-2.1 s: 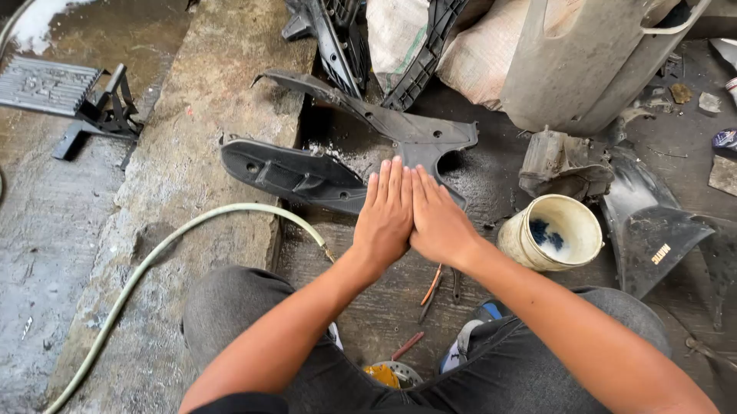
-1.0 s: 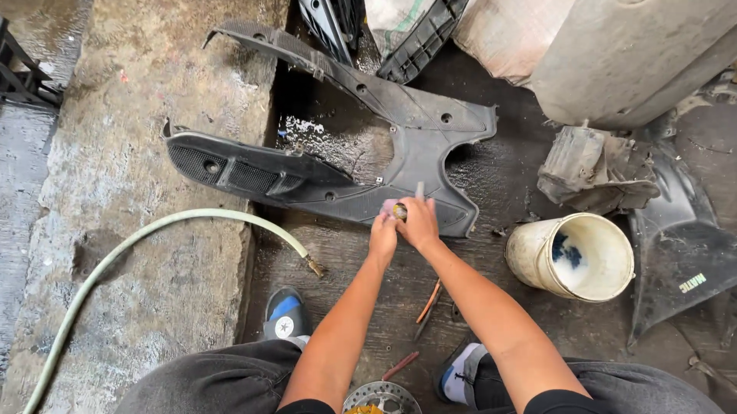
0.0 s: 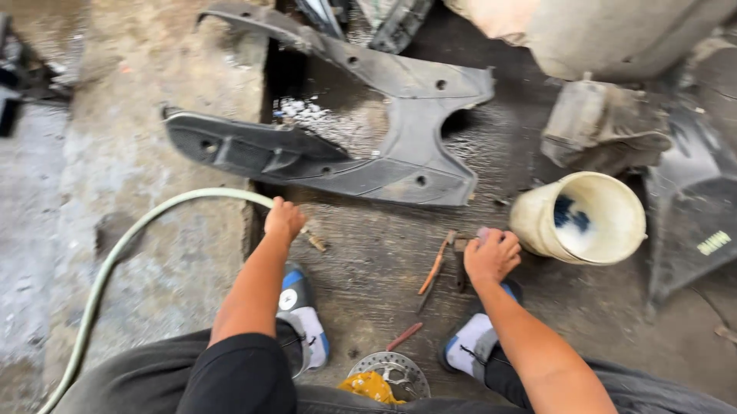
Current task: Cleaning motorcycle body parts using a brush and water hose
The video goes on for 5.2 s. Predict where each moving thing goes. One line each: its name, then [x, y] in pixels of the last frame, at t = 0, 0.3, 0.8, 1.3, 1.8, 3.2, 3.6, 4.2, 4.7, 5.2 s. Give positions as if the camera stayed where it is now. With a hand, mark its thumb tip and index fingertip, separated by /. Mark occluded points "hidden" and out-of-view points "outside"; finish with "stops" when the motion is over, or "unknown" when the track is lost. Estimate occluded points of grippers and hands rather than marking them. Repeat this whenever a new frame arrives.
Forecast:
pale green water hose with brass nozzle: [134, 230] [94, 285] [83, 410] [177, 319] [165, 359] [177, 358] [176, 363] [161, 376] [154, 397] [130, 405]
pink rag: [484, 235] [489, 253] stops
left hand: [295, 221]/[295, 222] [299, 207]/[300, 210] [353, 187]/[351, 191] [361, 155]/[370, 139] [349, 213]/[354, 204] [353, 207]/[359, 207] [352, 205]/[357, 203] [344, 204]/[346, 200] [324, 203]/[327, 202] [295, 204]/[301, 197]
right hand: [476, 241]/[493, 236] [401, 257]/[399, 248] [356, 200]/[351, 206] [414, 161]/[405, 180] [370, 234]/[382, 246] [360, 236]/[376, 245] [362, 237]/[379, 246] [351, 217]/[368, 225] [290, 210]/[317, 216] [229, 211]/[263, 214]

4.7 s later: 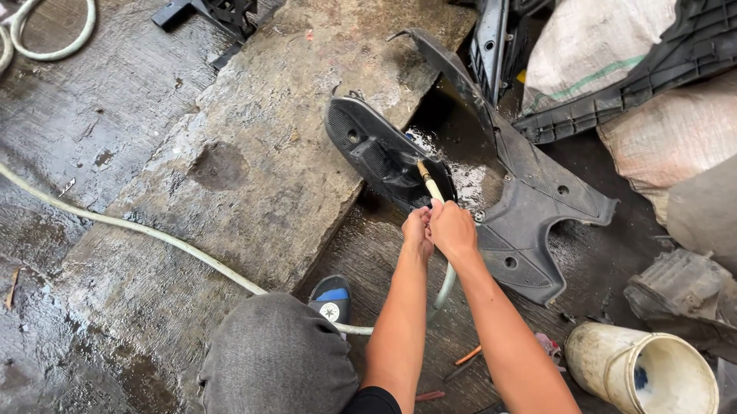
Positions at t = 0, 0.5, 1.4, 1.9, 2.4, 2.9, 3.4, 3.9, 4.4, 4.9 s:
black plastic scooter floorboard panel: [524, 215] [524, 215] [524, 215] [535, 199] [536, 198] [540, 199] [537, 210] [542, 203] [544, 202] [557, 210]
pale green water hose with brass nozzle: [219, 267] [192, 260] [203, 257] [206, 213] [230, 194] [374, 308] [371, 320] [368, 323] [370, 327] [387, 311]
left hand: [424, 209]/[425, 209] [404, 193]/[412, 191] [361, 169]/[358, 163] [399, 132]/[415, 121] [430, 132]/[437, 128] [432, 129]/[435, 128] [424, 129]/[429, 128] [423, 127]/[424, 128] [425, 126]/[426, 124] [436, 124]/[432, 125]
right hand: [435, 201]/[443, 219] [403, 170]/[414, 189] [410, 204]/[420, 218] [434, 213]/[436, 229] [450, 201]/[443, 217] [464, 211]/[453, 224] [493, 264]/[478, 270] [464, 258]/[450, 265] [470, 272]/[453, 281] [501, 291]/[484, 293]

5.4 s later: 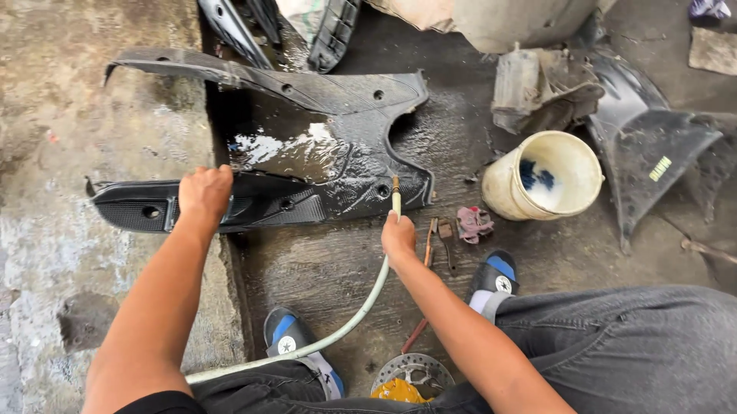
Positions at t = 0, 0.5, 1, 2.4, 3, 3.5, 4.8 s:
black plastic scooter floorboard panel: [363, 140] [338, 141] [335, 153] [328, 150] [314, 166] [325, 155] [326, 149]
pale green water hose with brass nozzle: [319, 344] [252, 346] [251, 316] [249, 276] [146, 334] [145, 341] [228, 306]
left hand: [215, 178]/[219, 181] [218, 201]/[205, 169] [232, 192]/[235, 183] [238, 172]/[244, 175] [239, 175]/[246, 177] [237, 173]/[243, 175] [207, 173]/[214, 167]
right hand: [392, 214]/[387, 229] [371, 180]/[369, 191] [366, 152]/[369, 163] [263, 90]/[268, 104] [192, 76]/[209, 84] [264, 93]/[275, 105] [390, 150]/[389, 162]

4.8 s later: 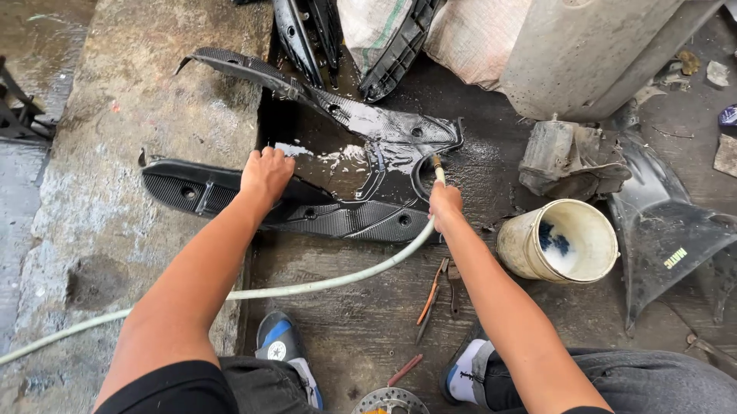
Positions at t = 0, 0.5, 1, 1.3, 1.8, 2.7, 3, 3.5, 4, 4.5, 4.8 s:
pale green water hose with brass nozzle: [259, 293] [196, 337] [174, 355] [175, 350] [164, 363] [185, 366] [211, 339] [164, 277] [176, 345] [188, 340] [189, 346]
orange toothbrush: [431, 294] [431, 294] [431, 294] [431, 294] [431, 294] [431, 294] [431, 294] [431, 294] [431, 294] [435, 288] [430, 280]
left hand: [277, 167]/[282, 163] [319, 208]/[320, 213] [337, 237]/[340, 244] [340, 230]/[340, 237] [339, 226]/[342, 225] [369, 237]/[370, 248] [360, 312]/[360, 308] [242, 305]/[244, 306] [364, 267]/[372, 275] [368, 282]/[376, 290] [367, 283]/[373, 292]
right hand: [440, 183]/[436, 194] [388, 221]/[387, 233] [368, 263]/[374, 272] [364, 264]/[370, 276] [365, 258]/[370, 272] [386, 235]/[382, 245] [415, 204]/[409, 215] [338, 297]/[337, 309] [337, 323]/[347, 334] [426, 295]/[435, 297] [431, 290]/[435, 284]

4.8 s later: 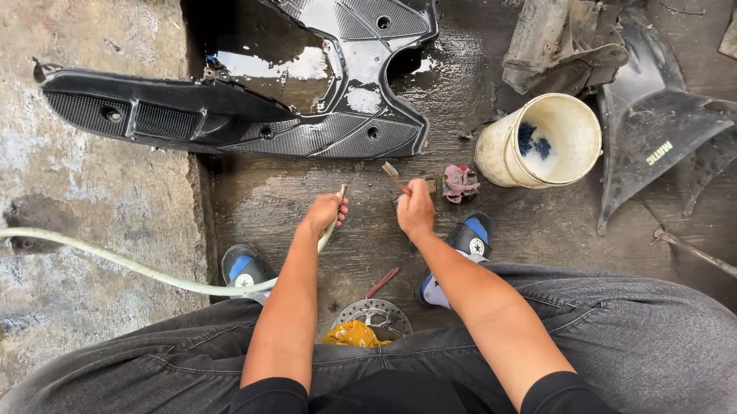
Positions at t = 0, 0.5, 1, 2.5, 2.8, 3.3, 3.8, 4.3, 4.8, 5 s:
pale green water hose with brass nozzle: [155, 275] [140, 281] [100, 262] [81, 254] [83, 254] [80, 256] [79, 246] [81, 245] [85, 253] [86, 252]
orange toothbrush: [400, 183] [372, 207] [346, 185] [328, 193] [321, 197] [323, 194] [329, 191] [329, 186] [327, 193] [325, 196]
dark brown flat paintbrush: [430, 185] [378, 190] [352, 193] [340, 194] [339, 195] [338, 193] [344, 193] [338, 185] [348, 193] [348, 193]
left hand: [338, 195]/[347, 203] [327, 196]/[335, 200] [329, 209]/[331, 214] [322, 198]/[326, 210] [322, 200]/[325, 208] [329, 201]/[320, 205] [332, 213]/[327, 219] [326, 212]/[328, 216] [327, 200]/[333, 206] [333, 198]/[327, 205]
right hand: [406, 195]/[409, 189] [383, 218]/[391, 208] [382, 202]/[385, 195] [361, 202]/[356, 194] [361, 202]/[355, 194] [359, 199]/[355, 192] [354, 213]/[364, 201] [351, 208]/[359, 197] [358, 203]/[365, 202] [361, 205]/[367, 203]

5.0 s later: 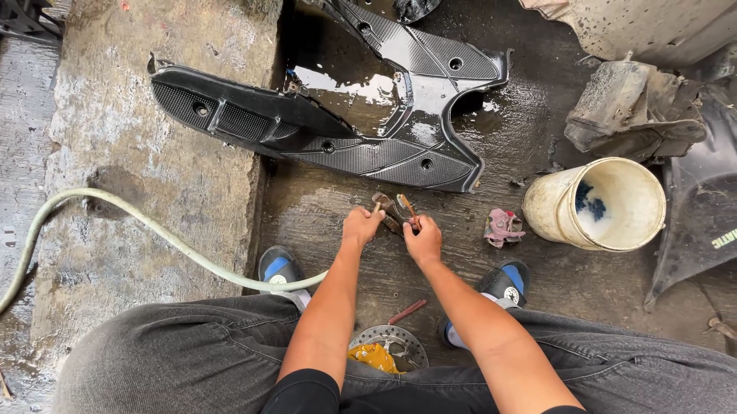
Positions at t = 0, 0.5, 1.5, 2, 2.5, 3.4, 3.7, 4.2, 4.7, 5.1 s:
black plastic scooter floorboard panel: [426, 109] [426, 109] [426, 109] [426, 109] [426, 109] [397, 87] [386, 79] [392, 70] stops
pale green water hose with brass nozzle: [153, 223] [155, 221] [156, 227] [151, 226] [187, 231] stops
pink rag: [502, 228] [502, 228] [489, 188] [488, 194] stops
orange toothbrush: [410, 212] [419, 212] [502, 185] [467, 150] [525, 94] [431, 133] [428, 130] [439, 94] [426, 116] [417, 118]
left hand: [379, 215]/[371, 220] [376, 209]/[371, 214] [348, 254]/[347, 242] [326, 257]/[328, 254] [275, 135]/[268, 121] [278, 111]/[275, 84] [267, 107]/[260, 82] [279, 103]/[271, 74] [291, 139]/[304, 95] [295, 142]/[310, 98]
right hand: [404, 226]/[410, 225] [420, 229]/[426, 223] [505, 198]/[521, 190] [479, 172]/[477, 163] [570, 103]/[563, 95] [451, 141]/[448, 136] [438, 144]/[441, 130] [445, 113]/[451, 105] [445, 124]/[445, 124] [436, 124]/[433, 128]

